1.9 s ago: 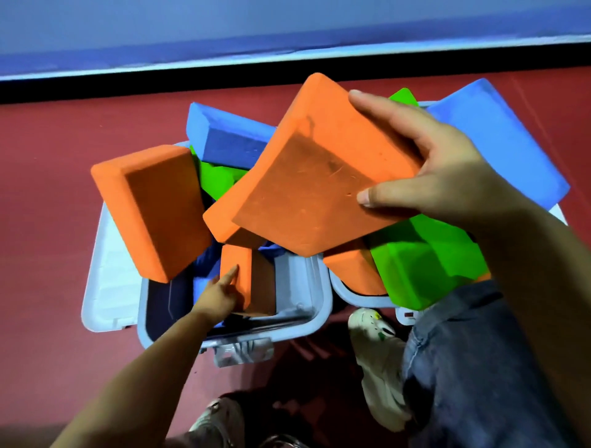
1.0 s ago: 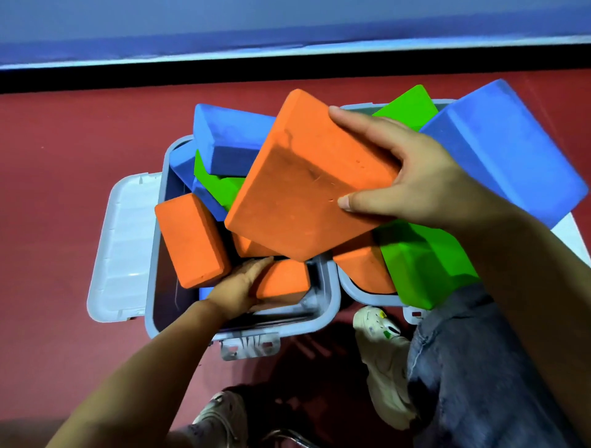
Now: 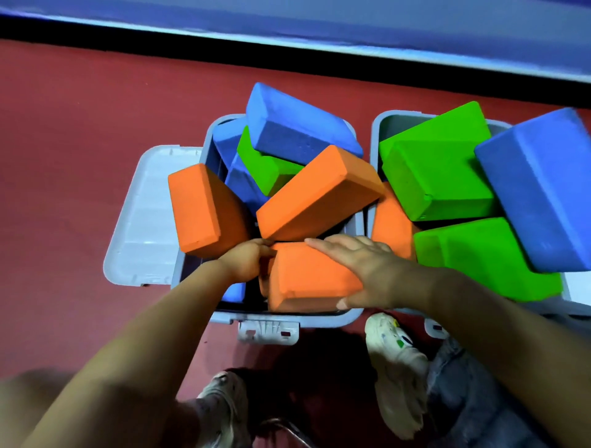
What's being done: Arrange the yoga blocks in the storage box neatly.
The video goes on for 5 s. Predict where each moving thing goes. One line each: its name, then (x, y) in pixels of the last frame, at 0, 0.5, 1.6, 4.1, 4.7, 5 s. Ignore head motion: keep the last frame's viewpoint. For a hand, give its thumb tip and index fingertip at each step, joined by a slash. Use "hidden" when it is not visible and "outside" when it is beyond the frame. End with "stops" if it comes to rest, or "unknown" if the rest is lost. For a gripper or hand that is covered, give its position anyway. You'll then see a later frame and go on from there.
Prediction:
orange yoga block: (312, 275) (314, 279) (318, 294) (162, 150) (169, 136) (165, 139)
orange yoga block: (265, 275) (292, 245) (292, 245) (292, 245) (278, 250) (291, 246)
orange yoga block: (320, 194) (313, 195) (302, 167) (316, 286) (303, 284) (303, 284)
left hand: (264, 256)/(276, 244) (290, 274)/(277, 243) (289, 298)/(280, 252) (89, 137)/(22, 103) (103, 124)/(63, 100) (98, 130)/(58, 106)
right hand: (330, 300)/(311, 244) (322, 226)/(315, 193) (300, 176)/(314, 86) (274, 272)/(282, 254) (278, 253)/(280, 218) (302, 256)/(271, 210)

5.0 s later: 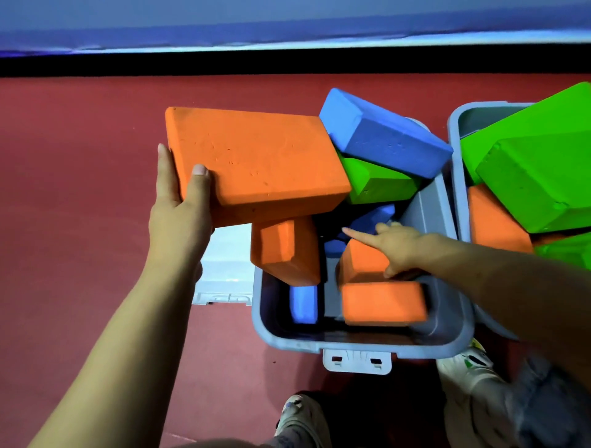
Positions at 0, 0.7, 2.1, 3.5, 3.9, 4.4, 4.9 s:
orange yoga block: (257, 164) (265, 163) (415, 202) (549, 112) (563, 85) (508, 101) (382, 154)
orange yoga block: (366, 262) (376, 271) (412, 277) stops
orange yoga block: (286, 249) (286, 249) (286, 249) (392, 233) (436, 233) (411, 270) (413, 290)
blue yoga block: (304, 304) (304, 304) (304, 304) (304, 304) (304, 304) (304, 304) (305, 273)
left hand: (198, 163)/(155, 140) (205, 161)/(165, 139) (252, 204)/(261, 195) (378, 289)/(355, 195) (409, 284)/(430, 201) (388, 332)/(392, 299) (317, 289)/(290, 270)
right hand: (385, 275)/(346, 226) (358, 274)/(347, 248) (546, 271)/(513, 176) (560, 182)/outside (573, 166)/outside (534, 178)/outside (415, 218)/(458, 118)

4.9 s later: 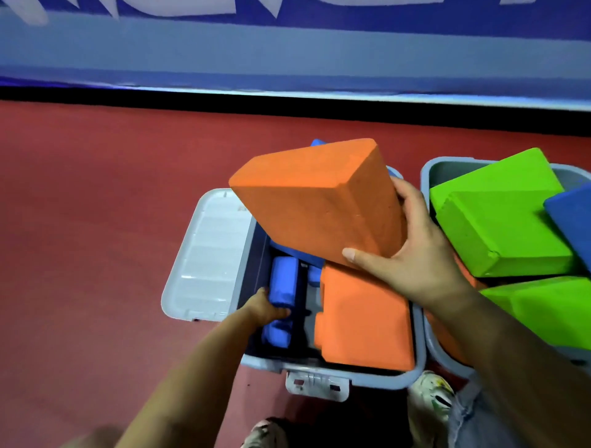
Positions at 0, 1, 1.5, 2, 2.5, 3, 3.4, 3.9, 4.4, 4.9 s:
orange yoga block: (321, 201) (316, 217) (324, 214) (326, 208) (329, 206) (339, 207) (348, 211) (352, 208) (370, 181) (342, 185)
blue yoga block: (282, 297) (285, 294) (285, 293) (286, 290) (285, 289) (286, 291) (284, 296) (283, 290) (268, 315) (280, 315)
left hand: (289, 313)/(267, 294) (303, 346)/(266, 306) (297, 333)/(261, 301) (299, 319)/(274, 288) (302, 321)/(283, 285) (289, 305)/(278, 271) (297, 316)/(270, 286) (285, 266)/(247, 247) (283, 342)/(292, 274) (316, 340)/(325, 272)
right hand: (345, 254)/(380, 179) (335, 266)/(362, 194) (341, 262)/(367, 192) (343, 257)/(374, 187) (344, 254)/(375, 184) (350, 254)/(380, 182) (354, 245)/(387, 182) (358, 237)/(396, 175) (383, 215)/(433, 154) (361, 223)/(406, 154)

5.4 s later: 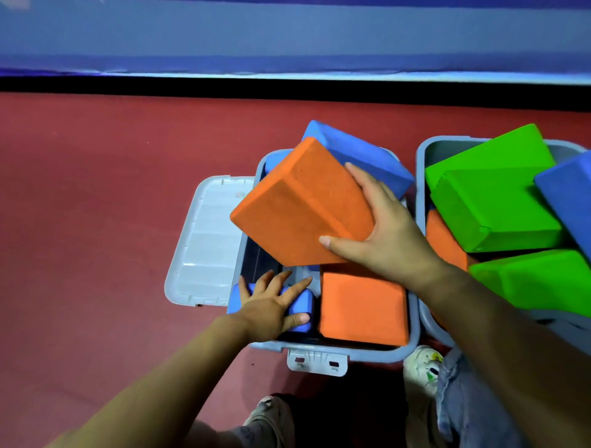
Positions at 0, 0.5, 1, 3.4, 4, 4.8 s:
orange yoga block: (303, 205) (303, 214) (313, 205) (287, 277) (296, 277) (298, 272)
blue yoga block: (272, 308) (276, 309) (279, 314) (284, 313) stops
green yoga block: (300, 155) (300, 155) (300, 155) (300, 155) (300, 155) (326, 189)
left hand: (310, 314)/(309, 276) (309, 313)/(308, 280) (312, 322)/(309, 287) (278, 306)/(277, 270) (295, 262)/(283, 256) (333, 187)/(308, 182)
right hand: (322, 240)/(345, 164) (318, 246)/(336, 168) (330, 234)/(354, 162) (289, 286)/(277, 265) (341, 218)/(349, 196) (343, 187)/(364, 144)

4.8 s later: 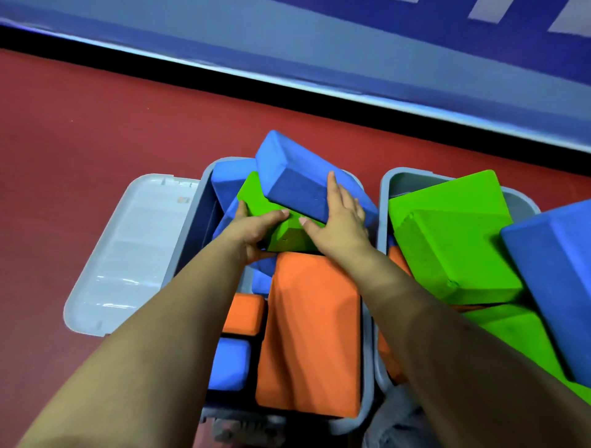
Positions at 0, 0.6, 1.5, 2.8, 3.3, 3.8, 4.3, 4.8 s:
blue yoga block: (312, 183) (279, 167) (277, 281) (321, 320) (328, 313) stops
green yoga block: (282, 217) (227, 219) (109, 337) (177, 350) (186, 355) stops
blue yoga block: (231, 222) (231, 222) (231, 222) (231, 222) (231, 222) (236, 234) (231, 213) (130, 186)
blue yoga block: (231, 179) (231, 179) (231, 179) (231, 179) (231, 179) (231, 179) (231, 179) (226, 190)
left hand: (291, 213)/(261, 201) (207, 231)/(191, 167) outside (126, 392)/(69, 342) (166, 293)/(132, 248) (183, 256)/(167, 216) (174, 246)/(143, 196) (68, 180)/(78, 159)
right hand: (302, 215)/(331, 168) (273, 241)/(296, 143) (361, 344)/(346, 308) (350, 373)/(381, 317) (275, 259)/(296, 198) (232, 237)/(232, 194) (247, 218)/(239, 164) (188, 170)/(149, 126)

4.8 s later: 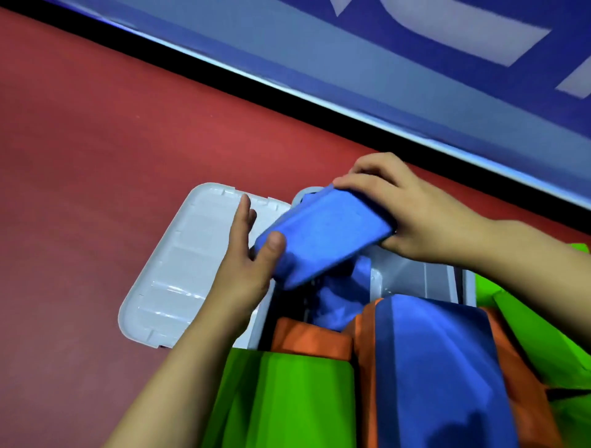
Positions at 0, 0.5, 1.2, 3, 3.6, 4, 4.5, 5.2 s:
blue yoga block: (323, 236) (212, 225) (227, 215) hidden hidden (278, 224) (256, 219) (263, 213)
blue yoga block: (329, 224) (329, 239) (327, 237) (330, 303) stops
blue yoga block: (342, 297) (342, 297) (342, 297) hidden hidden (351, 268) (346, 247) (329, 272)
left hand: (278, 225)/(243, 189) (210, 230)/(149, 213) (243, 228)/(179, 206) unknown
right hand: (362, 221)/(337, 174) (345, 247)/(334, 209) (339, 222)/(351, 199) unknown

